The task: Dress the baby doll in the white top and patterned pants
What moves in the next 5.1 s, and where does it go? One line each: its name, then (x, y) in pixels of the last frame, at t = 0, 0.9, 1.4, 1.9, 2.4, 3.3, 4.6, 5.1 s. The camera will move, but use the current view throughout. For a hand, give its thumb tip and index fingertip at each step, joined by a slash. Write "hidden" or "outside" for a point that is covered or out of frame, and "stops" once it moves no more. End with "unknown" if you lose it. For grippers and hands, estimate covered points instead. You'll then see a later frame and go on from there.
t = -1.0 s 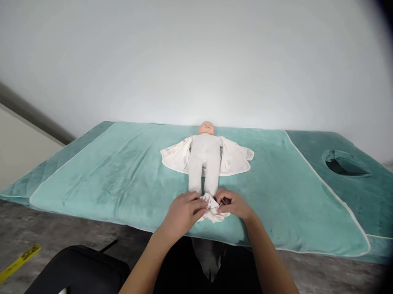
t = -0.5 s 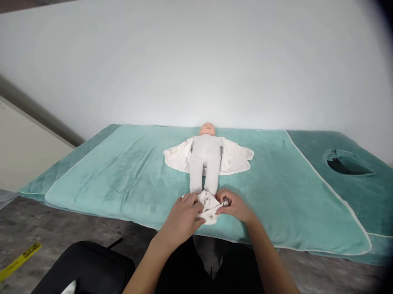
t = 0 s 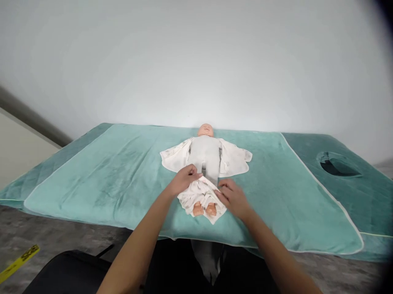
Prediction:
white patterned baby pants: (202, 197) (201, 186) (203, 174) stops
left hand: (202, 174)/(193, 176) (192, 167)/(189, 167) (194, 149)/(190, 152) (194, 146)/(192, 150) (195, 143)/(193, 147) (191, 157)/(191, 157) (194, 152)/(195, 153) (194, 155)/(199, 149)
right hand: (216, 191)/(220, 196) (217, 171)/(211, 162) (216, 150)/(215, 150) (210, 148)/(211, 147) (215, 145)/(217, 144) (214, 153)/(215, 149) (212, 149)/(211, 148) (212, 155)/(211, 147)

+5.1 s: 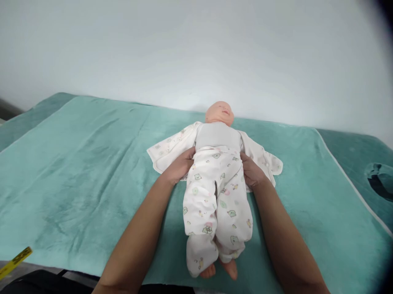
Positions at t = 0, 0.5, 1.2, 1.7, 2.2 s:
white patterned baby pants: (217, 201) (212, 201) (215, 199) (214, 200) (214, 187)
left hand: (201, 165)/(208, 153) (193, 160)/(195, 156) (198, 146)/(197, 148) (201, 153)/(196, 156) (199, 132)/(196, 132)
right hand: (230, 166)/(226, 151) (231, 164)/(228, 154) (238, 148)/(235, 150) (235, 149)/(234, 151) (234, 140)/(235, 144)

